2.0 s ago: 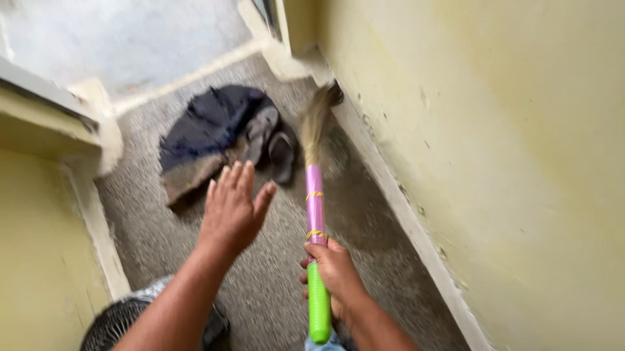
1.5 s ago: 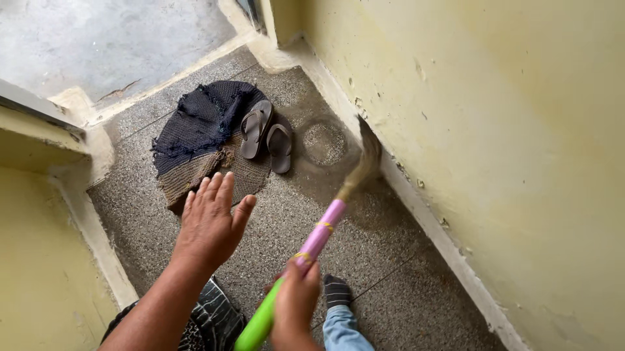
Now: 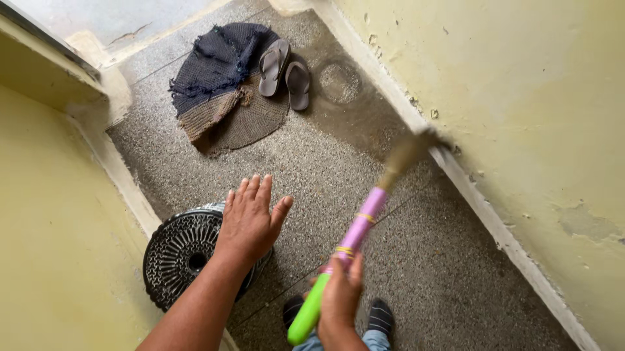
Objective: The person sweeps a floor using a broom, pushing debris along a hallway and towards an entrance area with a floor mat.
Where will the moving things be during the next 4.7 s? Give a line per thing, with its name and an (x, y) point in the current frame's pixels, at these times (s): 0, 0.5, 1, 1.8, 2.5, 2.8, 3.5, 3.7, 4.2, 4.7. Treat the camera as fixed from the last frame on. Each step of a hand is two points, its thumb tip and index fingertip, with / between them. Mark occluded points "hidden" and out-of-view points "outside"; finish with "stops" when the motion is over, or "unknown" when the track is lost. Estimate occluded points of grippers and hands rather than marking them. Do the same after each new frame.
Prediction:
grass broom with pink and green handle: (369, 213) (375, 218) (361, 202) (346, 219) (426, 254) (358, 256) (403, 275) (369, 300) (443, 269) (422, 308)
left hand: (288, 197)/(265, 174) (293, 209)/(266, 185) (318, 223)/(286, 197) (330, 233)/(297, 208) (336, 284)/(303, 258) (339, 308)/(305, 278) (351, 344)/(313, 307) outside/(332, 314) outside/(351, 326) outside/(381, 338)
right hand: (336, 254)/(344, 247) (364, 252)/(362, 250) (378, 230)/(371, 227) (359, 277)/(358, 261) (403, 302)/(408, 291) (374, 309)/(380, 273) (416, 341)/(423, 295) outside/(405, 304) (457, 313)/(453, 286) outside/(443, 322)

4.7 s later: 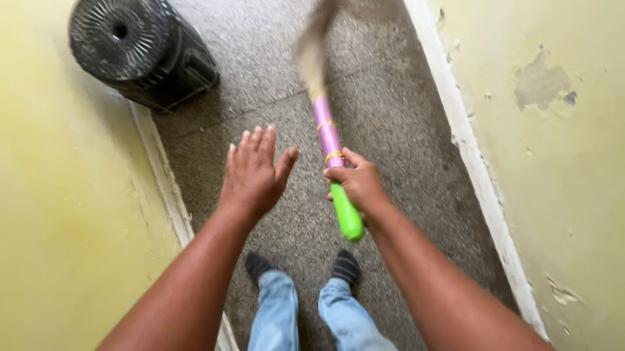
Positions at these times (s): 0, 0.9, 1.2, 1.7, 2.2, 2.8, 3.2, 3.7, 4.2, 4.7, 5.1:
grass broom with pink and green handle: (324, 119) (319, 195) (319, 207) (354, 257) (381, 246) (362, 298) (406, 294) (443, 350) (355, 349) (420, 338) outside
left hand: (296, 152)/(270, 127) (236, 236)/(213, 204) (239, 277)/(220, 240) (266, 284)/(246, 244) (297, 308)/(273, 267) outside/(305, 307) outside/(301, 339) outside outside outside outside
right hand: (330, 172)/(346, 146) (296, 250)/(327, 225) (318, 260)/(331, 233) (327, 308)/(345, 286) (368, 287)/(371, 273) outside/(378, 319) (404, 342)/(417, 315) outside outside outside outside

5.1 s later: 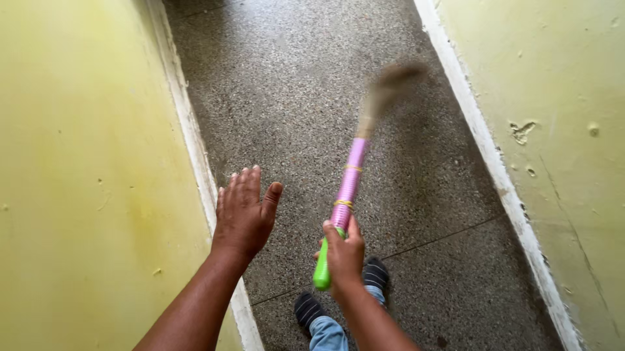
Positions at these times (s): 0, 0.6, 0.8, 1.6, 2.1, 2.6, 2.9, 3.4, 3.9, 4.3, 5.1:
grass broom with pink and green handle: (355, 163) (385, 134) (358, 109) (410, 177) (371, 203) (436, 245) (426, 279) (482, 289) (482, 338) outside outside
left hand: (278, 187)/(253, 167) (284, 197)/(259, 178) (284, 191)/(259, 174) (304, 207)/(280, 184) (307, 250)/(284, 222) (361, 299)/(331, 264) (416, 330)/(379, 289) outside/(385, 321) outside outside outside
right hand: (327, 223)/(348, 211) (360, 177)/(372, 169) (347, 173)/(366, 146) (364, 219)/(375, 212) (366, 270)/(384, 247) (424, 326)/(444, 295) outside/(460, 325) outside/(507, 327) outside outside outside

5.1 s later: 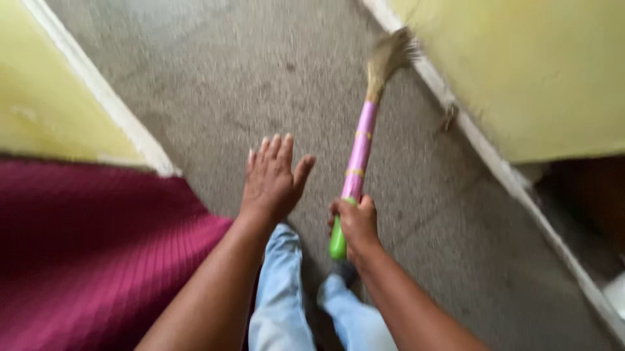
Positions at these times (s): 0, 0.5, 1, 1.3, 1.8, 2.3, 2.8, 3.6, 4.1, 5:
grass broom with pink and green handle: (364, 135) (421, 212) (418, 170) (440, 181) (399, 163) (410, 183) (344, 130) (349, 131) (385, 179) (401, 191)
left hand: (311, 158)/(287, 134) (323, 187)/(300, 154) (333, 185)/(312, 154) (332, 184)/(311, 154) (335, 188)/(315, 158) (342, 171)/(326, 144) (286, 150)/(275, 127) (279, 150)/(271, 124) (312, 176)/(304, 146) (332, 187)/(323, 159)
right hand: (333, 204)/(345, 195) (337, 248)/(345, 253) (392, 205)/(396, 208) (393, 222)/(398, 223) (365, 213)/(372, 210) (366, 208)/(367, 213) (323, 192)/(332, 186) (323, 183)/(326, 190) (327, 218)/(329, 221) (370, 244)/(375, 245)

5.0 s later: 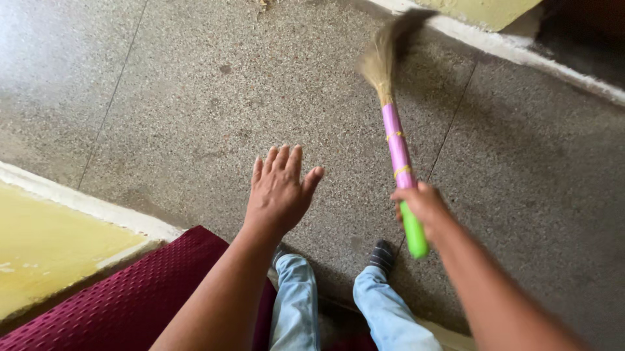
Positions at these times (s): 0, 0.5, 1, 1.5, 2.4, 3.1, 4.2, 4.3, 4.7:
grass broom with pink and green handle: (394, 130) (376, 127) (346, 120) (435, 138) (362, 106) (288, 90) (214, 95) (193, 89) (127, 41)
left hand: (318, 170)/(295, 147) (283, 177)/(260, 153) (246, 170)/(224, 149) (313, 176)/(293, 151) (237, 159)/(218, 144) (156, 143)/(144, 137) (99, 113)/(93, 109) (88, 116)/(85, 112) (70, 101)/(69, 98)
right hand: (392, 199)/(398, 196) (363, 175)/(367, 176) (315, 202)/(325, 199) (412, 171)/(418, 172) (337, 157)/(344, 158) (274, 162)/(282, 158) (207, 161)/(215, 160) (189, 152)/(196, 151) (145, 100)/(155, 98)

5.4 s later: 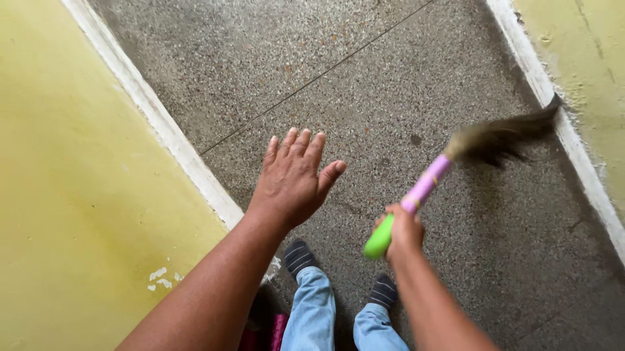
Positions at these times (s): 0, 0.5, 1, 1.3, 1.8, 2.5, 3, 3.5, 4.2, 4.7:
grass broom with pink and green handle: (436, 171) (413, 129) (330, 86) (352, 64) (372, 71) (363, 2) (360, 38) outside outside outside
small clump of brown debris: (484, 62) (484, 62) (484, 62) outside outside outside outside outside outside hidden
left hand: (343, 162)/(319, 130) (330, 157)/(307, 123) (281, 122)/(258, 92) (274, 106)/(252, 77) (280, 83)/(256, 58) (263, 15)/outside (247, 39)/(232, 23) (236, 43)/(218, 29) (209, 58)/(188, 55) (357, 72)/(318, 69)
right hand: (388, 208)/(394, 210) (355, 193)/(363, 192) (294, 139)/(291, 134) (308, 131)/(312, 132) (327, 116)/(328, 119) (297, 96)/(316, 88) (320, 88)/(326, 93) (343, 80)/(351, 82) (377, 47)/(385, 53) (484, 5)/(489, 2)

